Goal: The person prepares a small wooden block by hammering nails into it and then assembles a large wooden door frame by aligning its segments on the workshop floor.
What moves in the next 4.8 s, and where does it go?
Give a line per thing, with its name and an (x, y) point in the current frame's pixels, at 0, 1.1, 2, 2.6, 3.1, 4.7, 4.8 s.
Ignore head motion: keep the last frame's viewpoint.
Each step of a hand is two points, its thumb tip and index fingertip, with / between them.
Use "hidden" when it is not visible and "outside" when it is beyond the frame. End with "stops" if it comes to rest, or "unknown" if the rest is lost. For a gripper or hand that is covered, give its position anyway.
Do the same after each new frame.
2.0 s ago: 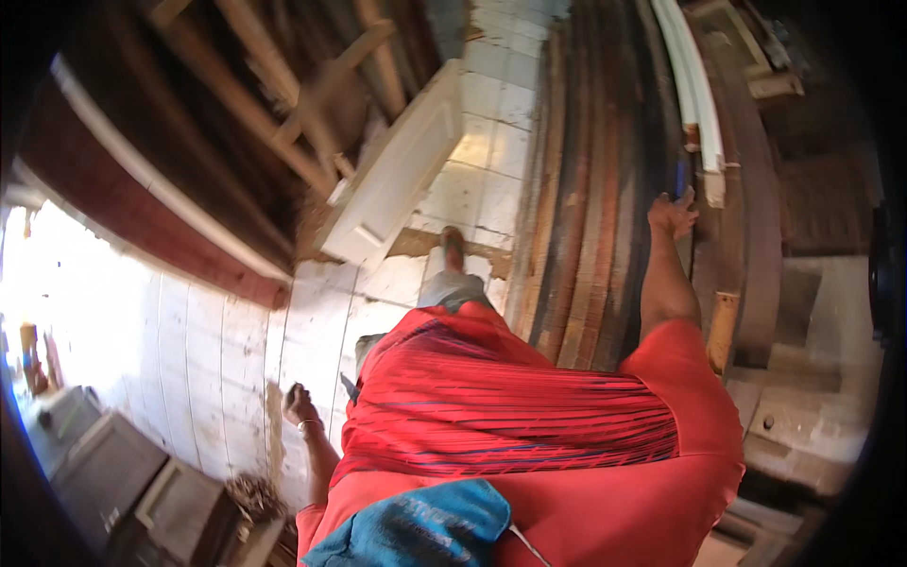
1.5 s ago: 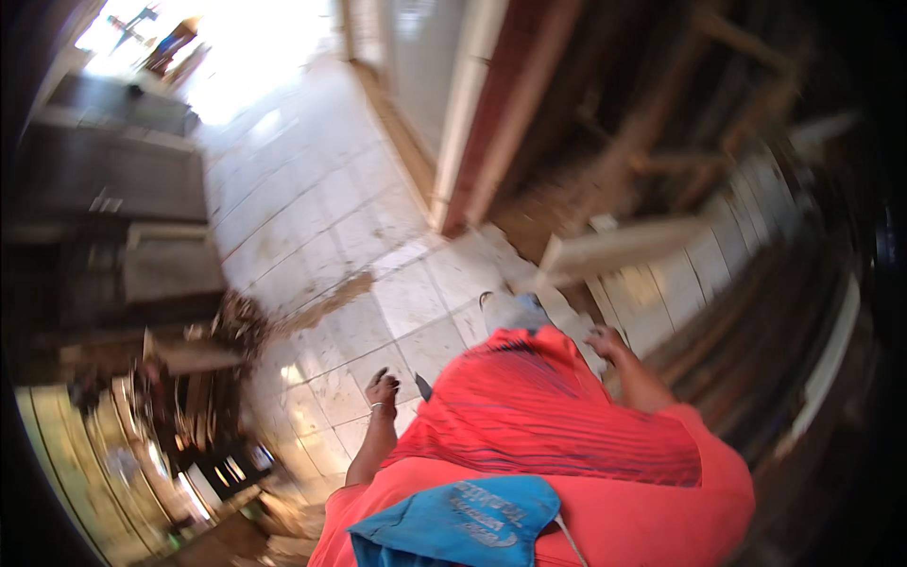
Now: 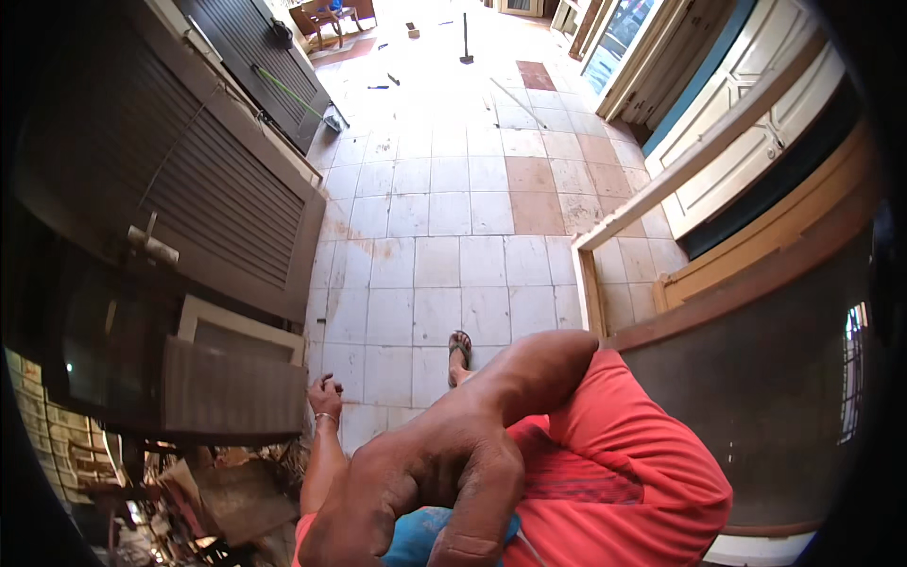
dark steel crowbar: (337, 112) (337, 112) (337, 112) (334, 115) (353, 98) (337, 411) (350, 442)
left hand: (329, 384)/(333, 381) (301, 128)/(305, 127) (303, 101)/(305, 104) (350, 107)/(352, 110) (369, 116)/(370, 119) (512, 369)/(516, 377) (514, 428)/(519, 434)
right hand: outside (313, 3)/(310, 7) (366, 88)/(373, 89) (346, 130)/(354, 128) (370, 93)/(372, 90) (315, 396)/(311, 390) (322, 418)/(318, 412)

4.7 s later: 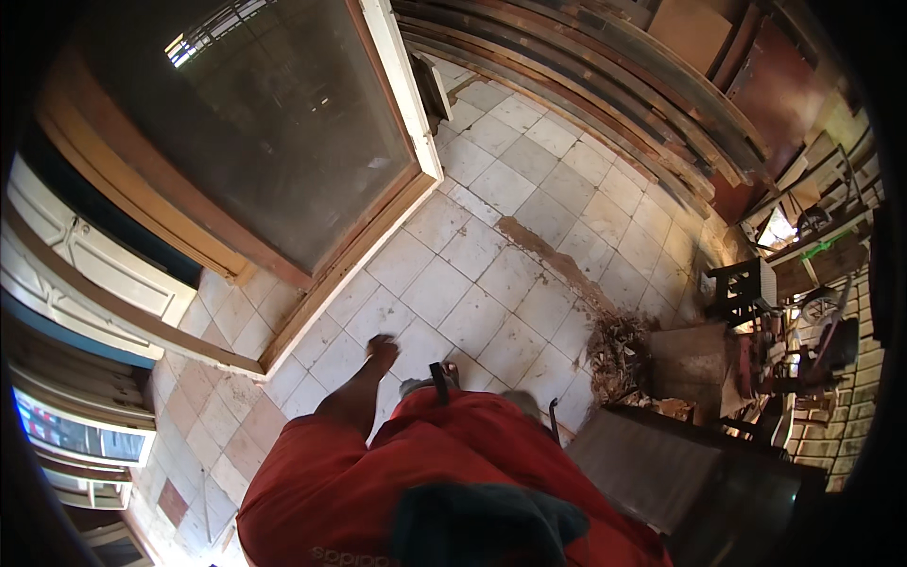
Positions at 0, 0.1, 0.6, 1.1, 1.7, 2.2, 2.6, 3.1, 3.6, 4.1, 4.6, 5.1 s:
dark steel crowbar: (554, 421) (563, 391) (590, 244) (594, 143) (546, 73) (495, 24) (437, 3) outside (427, 2) (427, 12) (427, 14) (432, 9)
white panelled cabinet door: (434, 88) (434, 88) (434, 88) (434, 88) (434, 88) (434, 88) (417, 79) (430, 73) (428, 71) (436, 70) stops
left hand: (395, 348)/(398, 339) (434, 305)/(435, 297) (462, 193)/(464, 198) (484, 111)/(481, 111) (502, 8)/(500, 9) (451, 54)/(442, 60) (430, 71)/(427, 82) (450, 61)/(441, 66) (452, 59)/(444, 63) (460, 54)/(454, 57) stops
right hand: (562, 444)/(562, 451) (570, 424)/(569, 430) (608, 276)/(610, 283) (605, 163)/(611, 166) (575, 83)/(580, 85) (524, 23)/(528, 26) outside outside outside/(399, 1) (400, 7)/(394, 9) (403, 11)/(394, 13) (413, 9)/(402, 11)

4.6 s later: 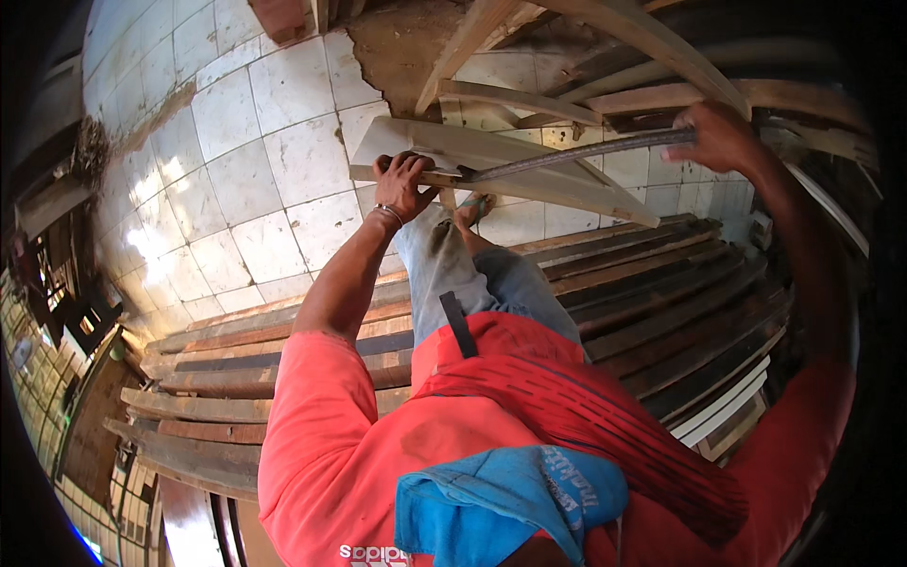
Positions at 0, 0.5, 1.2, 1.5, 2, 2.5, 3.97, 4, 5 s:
dark steel crowbar: (581, 152) (571, 163) (571, 202) (577, 190) (576, 188) (564, 161) (545, 156) (546, 157) (588, 152)
white panelled cabinet door: (510, 166) (501, 174) (521, 154) (513, 150) (517, 146) (518, 129) (523, 131) (522, 134) (531, 127)
left hand: (435, 187)/(431, 165) (435, 208)/(430, 186) (445, 160)/(439, 134) (444, 151)/(439, 124) (446, 141)/(442, 112) (446, 116)/(445, 85) (448, 110)/(451, 86) (448, 108)/(452, 84) (470, 94)/(455, 77)
right hand: (671, 144)/(686, 126) (654, 156)/(672, 127) (647, 269)/(667, 260) (652, 259)/(667, 261) (643, 250)/(657, 251) (619, 219)/(629, 216) (601, 211)/(611, 222) (600, 212)/(610, 221) (666, 223)/(677, 205)

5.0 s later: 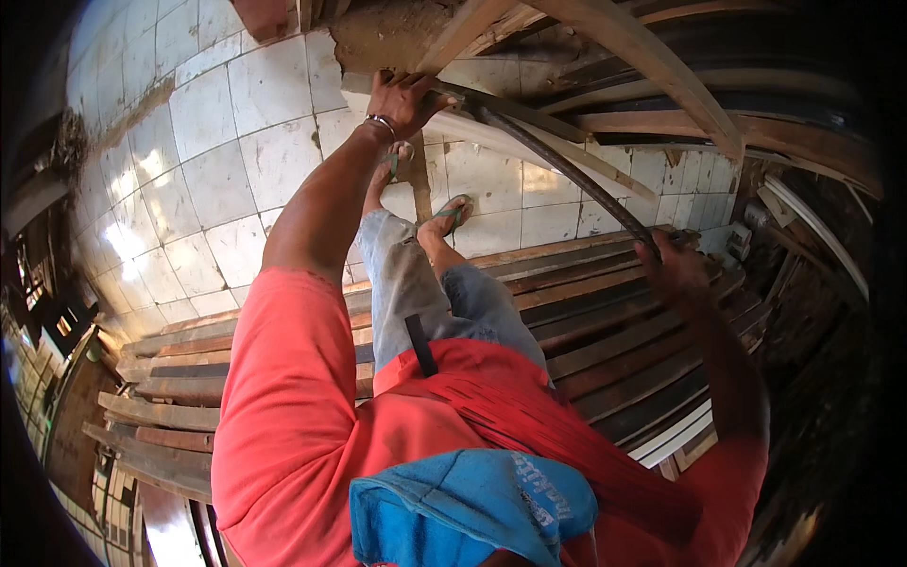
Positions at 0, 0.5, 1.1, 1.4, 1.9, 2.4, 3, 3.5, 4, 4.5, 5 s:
dark steel crowbar: (570, 170) (572, 169) (570, 169) (558, 165) (546, 178) (545, 174) (547, 187) (550, 201) (545, 193) (538, 183) (548, 220)
white panelled cabinet door: (510, 137) (514, 143) (509, 145) (513, 143) (492, 143) (496, 144) (503, 136) (498, 139) (503, 148) (507, 154) (515, 162)
metal door hinge: (451, 98) (451, 98) (451, 98) (451, 98) (451, 98) (451, 98) (451, 98) (435, 110) (437, 106) (448, 102) (401, 56)
left hand: (448, 105)/(432, 86) (442, 116)/(425, 100) (436, 125)/(419, 103) (434, 121)/(421, 96) (432, 147)/(418, 118) (439, 134)/(424, 107) (451, 120)/(429, 91) (446, 127)/(436, 98) (434, 114)/(427, 100) (444, 106)/(433, 92) (402, 65)/(393, 72)
right hand: (649, 247)/(661, 227) (658, 229)/(666, 221) (659, 228)/(672, 221) (652, 222)/(666, 209) (643, 243)/(656, 235) (636, 235)/(646, 218) (620, 254)/(624, 253) (633, 264)/(638, 258) (633, 270)/(643, 250) (612, 240)/(614, 221) (599, 319)/(608, 310)

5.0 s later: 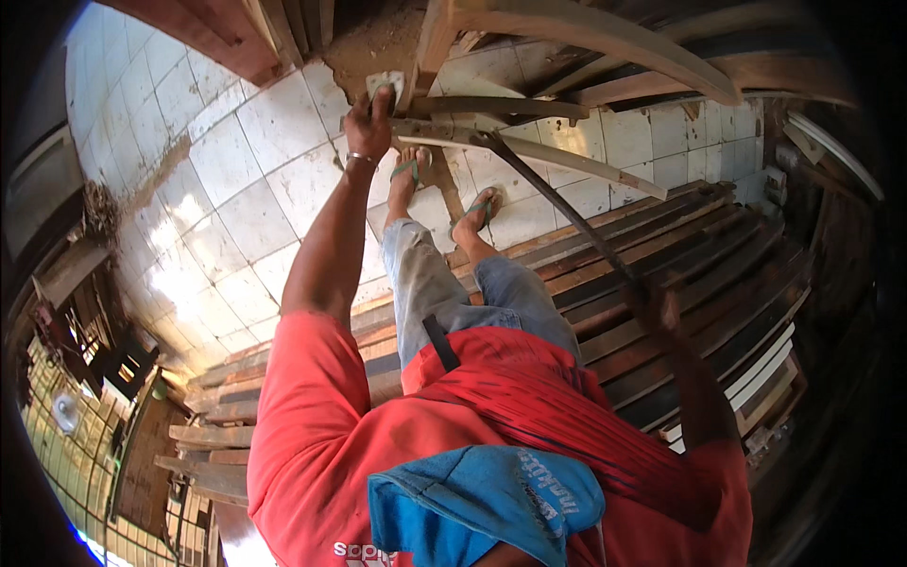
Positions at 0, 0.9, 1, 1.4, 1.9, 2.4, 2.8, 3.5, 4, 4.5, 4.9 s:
dark steel crowbar: (564, 207) (647, 199) (707, 200) (815, 277) (807, 265) (779, 314) (762, 345) (737, 325) (730, 323) (701, 293) (747, 313)
metal door hinge: (384, 88) (628, 315) (664, 373) (719, 453) (728, 451) (747, 417) (781, 431) (751, 403) (728, 429) (693, 358) (638, 358)
left hand: (391, 92)/(386, 98) (505, 176)/(550, 155) (561, 191)/(610, 187) (672, 255)/(687, 265) (741, 330)/(702, 317) (767, 297)/(706, 290) (765, 364)/(744, 331) (732, 332)/(711, 293) (713, 350)/(694, 317) (660, 270)/(648, 274) (623, 253)/(604, 263)
right hand: (626, 297)/(636, 286) (624, 337)/(630, 333) (646, 341)/(651, 336) (683, 373)/(701, 356) (685, 354)/(690, 337) (701, 332)/(700, 330) (740, 351)/(741, 332) (702, 338)/(696, 319) (704, 341)/(695, 331) (672, 307)/(662, 306) (690, 333)/(687, 333)

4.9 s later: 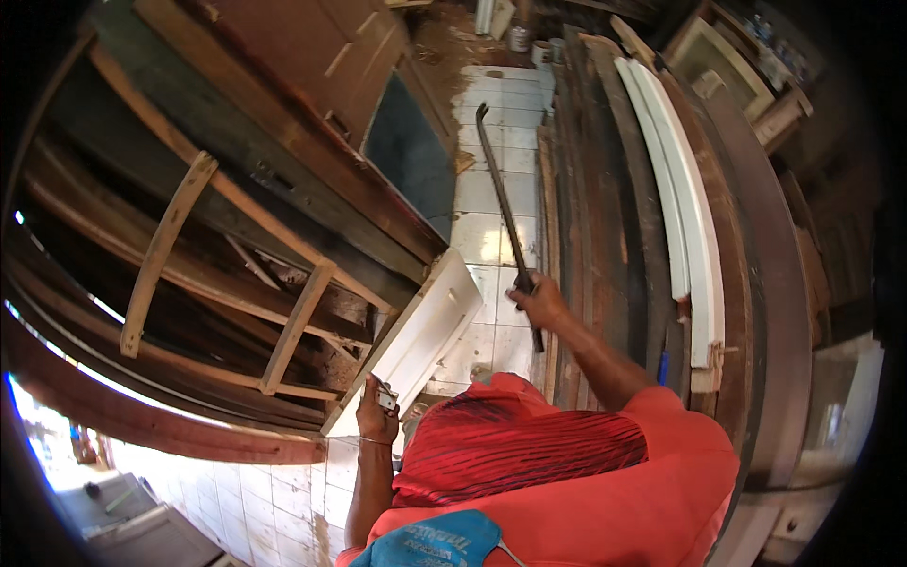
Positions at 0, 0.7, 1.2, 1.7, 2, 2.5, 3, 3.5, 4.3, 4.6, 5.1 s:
metal door hinge: (385, 400) (413, 348) (389, 317) (363, 360) (345, 443) (320, 553) outside outside (121, 507) (110, 493) (95, 481)
left hand: (366, 376)/(378, 383) (426, 336)/(424, 338) (365, 303)/(386, 296) (328, 358)/(360, 361) (316, 453)/(347, 443) (306, 562)/(320, 552) outside outside (123, 508)/(123, 504) (111, 496)/(112, 495) (94, 484)/(93, 477)
right hand: (507, 292)/(516, 289) (702, 229)/(719, 230) (707, 227)/(721, 218) (374, 365)/(374, 364) (351, 442)/(356, 442) (331, 555)/(331, 552) outside (185, 556)/(194, 564) (120, 504)/(116, 503) (106, 486)/(107, 485) (101, 455)/(107, 459)

